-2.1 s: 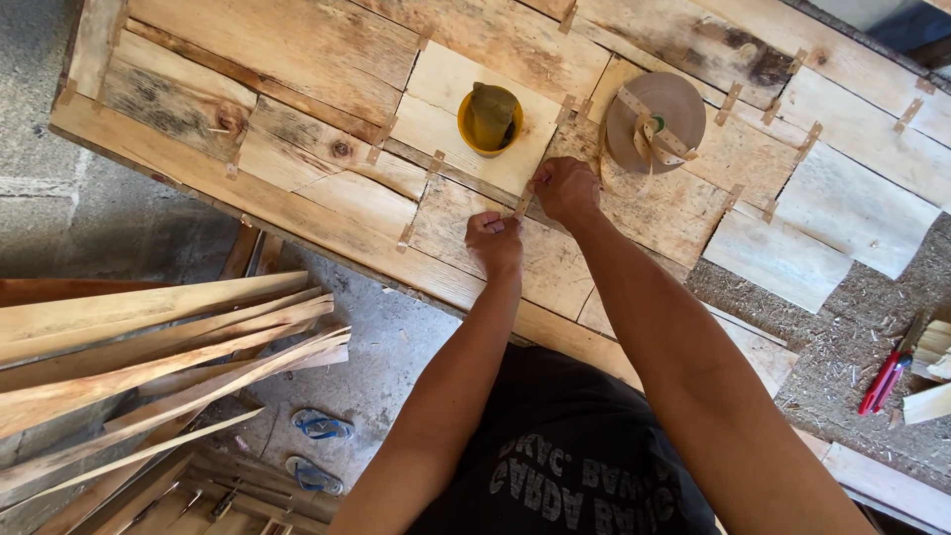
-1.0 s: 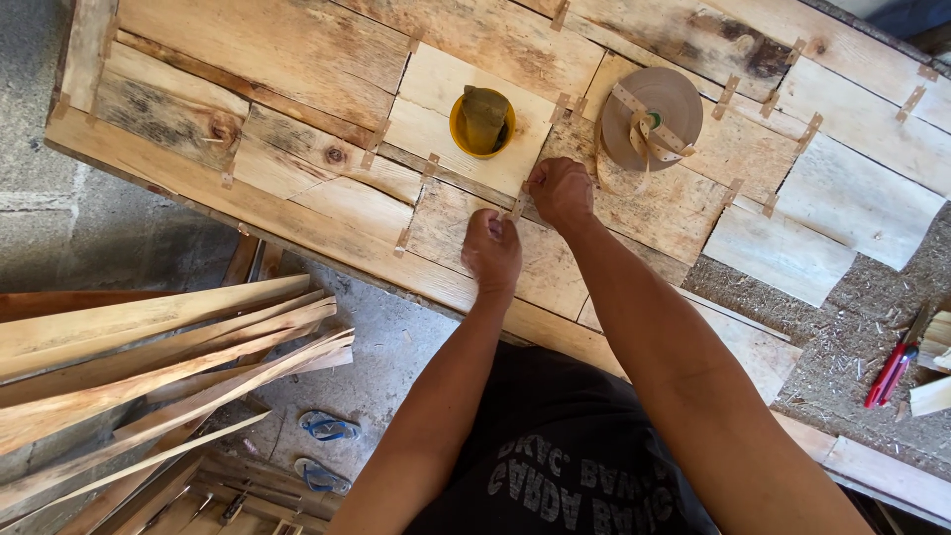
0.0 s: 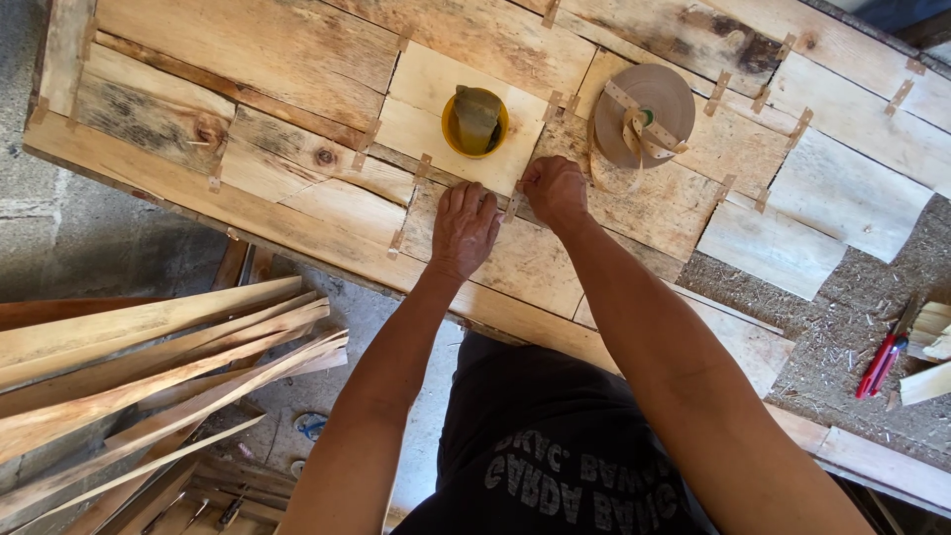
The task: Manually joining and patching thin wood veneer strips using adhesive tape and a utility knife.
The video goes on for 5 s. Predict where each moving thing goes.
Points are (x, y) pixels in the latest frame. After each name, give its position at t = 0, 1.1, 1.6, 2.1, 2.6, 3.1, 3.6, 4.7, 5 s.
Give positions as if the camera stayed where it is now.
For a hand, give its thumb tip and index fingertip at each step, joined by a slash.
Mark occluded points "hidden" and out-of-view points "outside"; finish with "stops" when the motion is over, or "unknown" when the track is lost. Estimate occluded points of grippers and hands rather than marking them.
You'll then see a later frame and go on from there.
right hand: (517, 187)/(528, 187) (520, 188)/(528, 189) (522, 186)/(527, 188) (520, 189)/(529, 190) (528, 181)/(544, 174) (518, 177)/(544, 178) (504, 216)/(534, 169) (508, 215)/(542, 172) (514, 234)/(539, 178)

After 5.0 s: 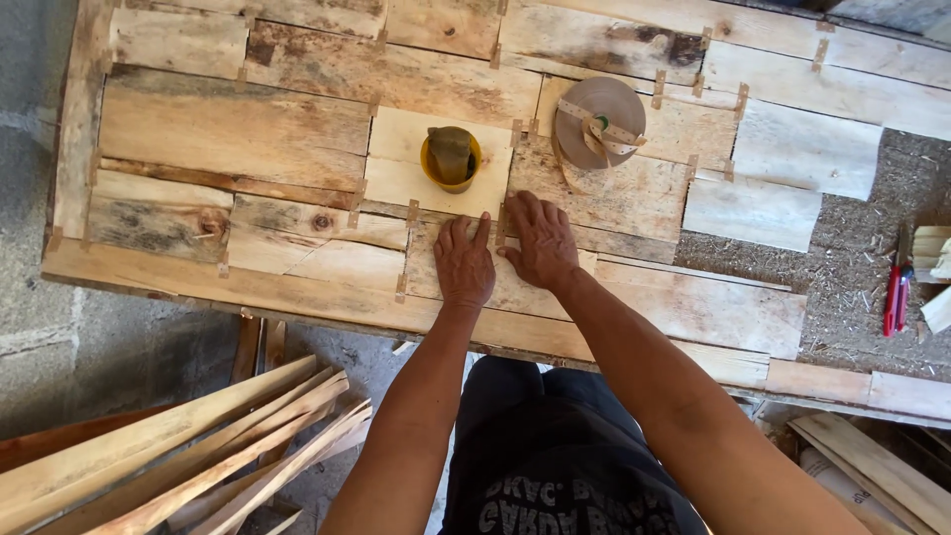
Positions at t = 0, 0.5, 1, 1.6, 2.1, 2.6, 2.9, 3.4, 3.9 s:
left hand: (486, 249)/(486, 215) (487, 249)/(489, 217) (486, 249)/(489, 217) (489, 248)/(486, 221) (514, 255)/(498, 231) (484, 244)/(476, 239) (528, 231)/(529, 226) (615, 150)/(623, 137) (622, 132)/(619, 133)
right hand: (503, 252)/(512, 197) (503, 273)/(501, 229) (505, 252)/(506, 210) (581, 337)/(591, 294) (687, 353)/(721, 323) (670, 308)/(690, 282) (696, 263)/(716, 241) (833, 324)/(876, 301) (860, 305)/(879, 297)

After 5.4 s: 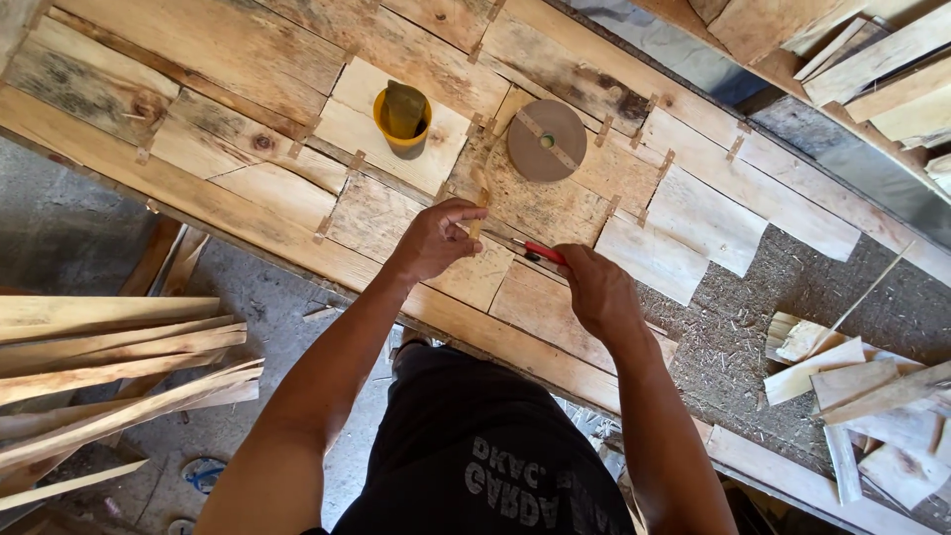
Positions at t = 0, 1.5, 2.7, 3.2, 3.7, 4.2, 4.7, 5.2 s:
red utility knife: (544, 251) (737, 388) (716, 391) stops
short brown tape strip: (475, 226) (410, 209) (483, 269) (448, 249) (431, 226) (412, 200) (388, 169) (371, 143)
left hand: (483, 248)/(488, 214) (415, 203)/(403, 196) (474, 259)/(477, 264) (443, 234)/(467, 252) (415, 227)/(417, 212) (365, 196)/(413, 204) (382, 162)/(382, 157) (357, 141)/(355, 138)
right hand: (560, 263)/(558, 256) (715, 398)/(727, 397) (505, 281)/(497, 260) (480, 254)/(482, 235) (412, 238)/(397, 219) (414, 206)/(417, 208) (397, 160)/(403, 169) (386, 149)/(392, 154)

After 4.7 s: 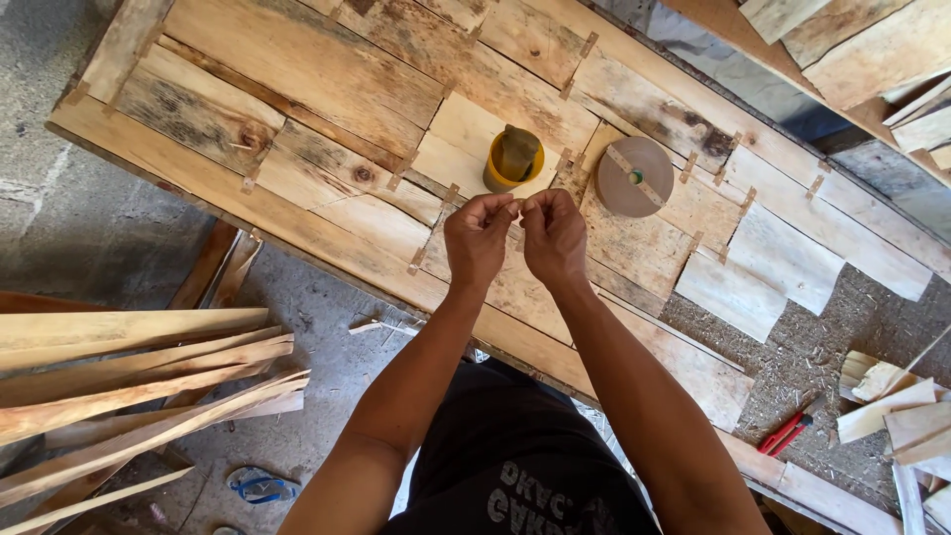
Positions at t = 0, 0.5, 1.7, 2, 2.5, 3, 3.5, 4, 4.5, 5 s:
short brown tape strip: (519, 210) (509, 185) (517, 160) (515, 143) (517, 152) (513, 151) (499, 153) (490, 146) (483, 146) (538, 221)
left hand: (515, 203)/(513, 197) (501, 185)/(498, 181) (509, 150)/(473, 150) (488, 147)/(477, 147) (510, 141)/(475, 152) (505, 143)/(489, 125) (490, 148)/(481, 124) (488, 139)/(477, 113) (473, 144)/(458, 128) (530, 233)/(510, 218)
right hand: (529, 201)/(532, 209) (521, 190)/(525, 195) (524, 164)/(543, 146) (530, 153)/(551, 138) (530, 158)/(550, 139) (522, 153)/(538, 128) (532, 152)/(539, 134) (503, 152)/(513, 127) (508, 155)/(517, 132) (555, 226)/(547, 221)

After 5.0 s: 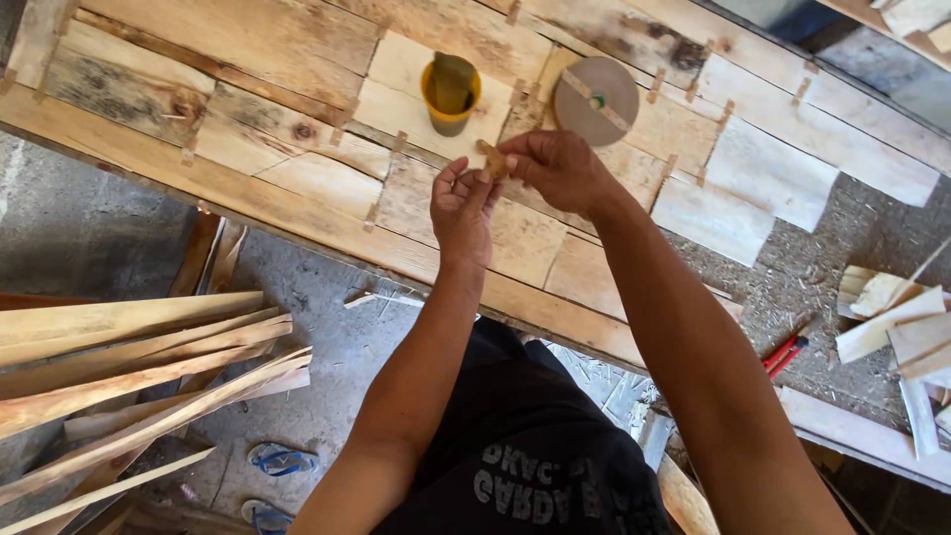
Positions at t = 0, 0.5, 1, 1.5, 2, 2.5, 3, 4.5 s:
short brown tape strip: (492, 159) (561, 251) (556, 295) (585, 229) (577, 224) stops
left hand: (485, 173)/(466, 160) (557, 262)/(538, 254) (563, 303)/(550, 293) (562, 275)/(573, 254) (558, 268)/(570, 249) (566, 266)/(571, 245) (571, 267)/(574, 238) (581, 269)/(574, 237)
right hand: (507, 161)/(501, 157) (585, 256)/(585, 257) (585, 298)/(585, 298) (608, 231)/(609, 231) (596, 213)/(596, 213) (591, 215)/(590, 216) (588, 218)/(587, 218) (583, 217)/(586, 217)

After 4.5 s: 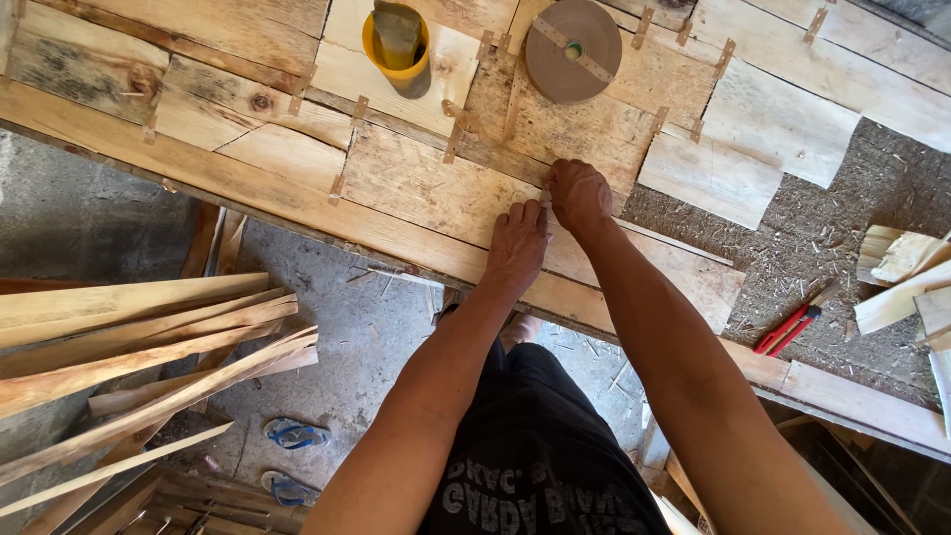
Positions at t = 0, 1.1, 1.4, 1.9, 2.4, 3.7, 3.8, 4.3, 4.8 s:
red utility knife: (792, 325) (792, 325) (792, 325) (792, 325) (792, 325) (792, 325) (792, 325) (808, 317) (823, 302)
left hand: (548, 240)/(539, 206) (557, 251)/(539, 202) (547, 252)/(538, 226) (527, 251)/(537, 226) (529, 255)/(537, 227) (539, 260)/(540, 236) (542, 262)/(545, 234) (675, 292)/(680, 244) (695, 287)/(697, 239)
right hand: (550, 184)/(555, 184) (541, 190)/(568, 195) (541, 195)/(569, 200) (538, 218)/(554, 177) (539, 222)/(549, 184) (636, 264)/(678, 238) (683, 283)/(728, 266) (803, 323)/(837, 327) (808, 318)/(831, 315)

